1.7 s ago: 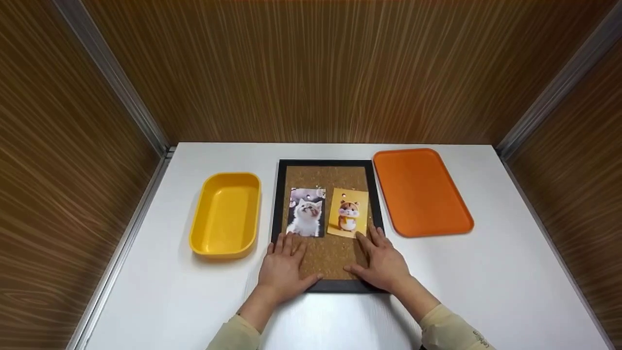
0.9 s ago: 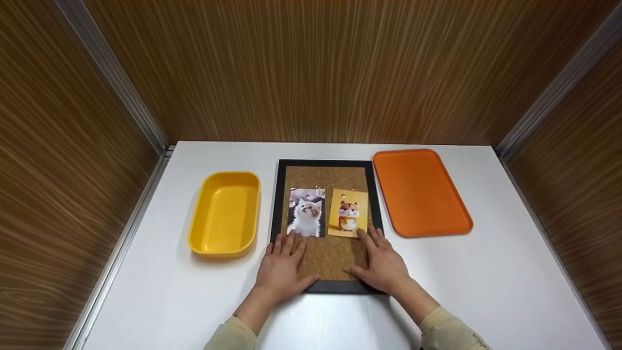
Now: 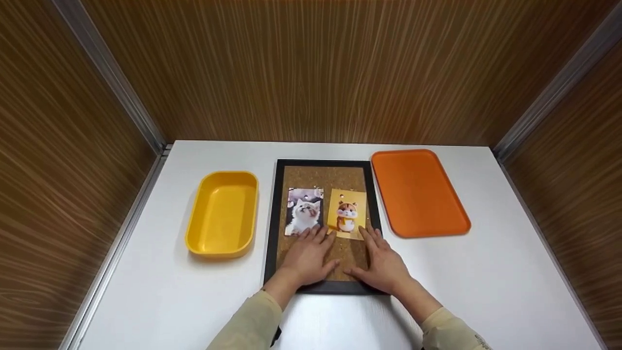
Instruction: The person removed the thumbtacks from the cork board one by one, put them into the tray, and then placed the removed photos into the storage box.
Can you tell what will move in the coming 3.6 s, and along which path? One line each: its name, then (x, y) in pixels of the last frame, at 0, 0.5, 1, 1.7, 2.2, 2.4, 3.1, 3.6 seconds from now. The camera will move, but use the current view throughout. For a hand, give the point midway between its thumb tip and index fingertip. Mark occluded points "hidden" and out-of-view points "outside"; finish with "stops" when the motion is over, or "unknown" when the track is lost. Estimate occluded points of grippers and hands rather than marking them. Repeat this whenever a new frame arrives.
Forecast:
right hand: (358, 245) (361, 247) (366, 235) (365, 194) (357, 179) (355, 180) (348, 188) (347, 191)

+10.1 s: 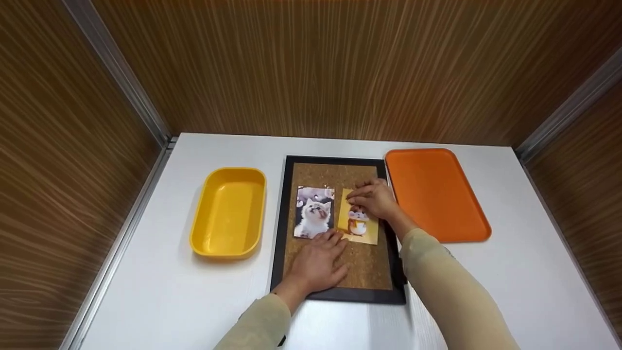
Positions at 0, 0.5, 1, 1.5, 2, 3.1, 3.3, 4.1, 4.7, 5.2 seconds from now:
small metal thumbtack: (350, 197) (350, 198) (350, 197) (353, 195) (355, 192) (380, 174) (390, 175) (419, 191) (419, 202) (415, 203)
right hand: (354, 196) (354, 196) (356, 195) (359, 191) (361, 189) (386, 171) (398, 171) (427, 187) (425, 196) (421, 199)

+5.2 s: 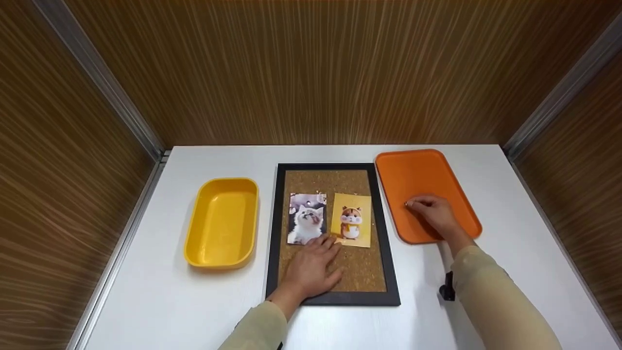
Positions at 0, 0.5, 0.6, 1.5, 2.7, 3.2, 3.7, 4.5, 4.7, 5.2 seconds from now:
right hand: (412, 200) (411, 201) (411, 201) (412, 200) (415, 186) (397, 189) (386, 196) (380, 203) stops

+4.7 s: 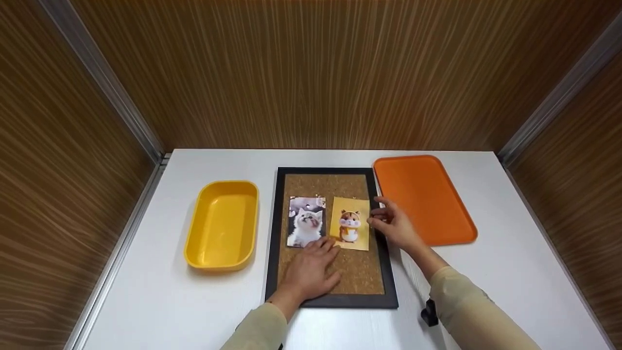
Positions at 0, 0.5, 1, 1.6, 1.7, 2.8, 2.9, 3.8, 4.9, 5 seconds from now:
right hand: (377, 207) (376, 209) (374, 211) (372, 209) (371, 208) (370, 216) (370, 218) (367, 229) stops

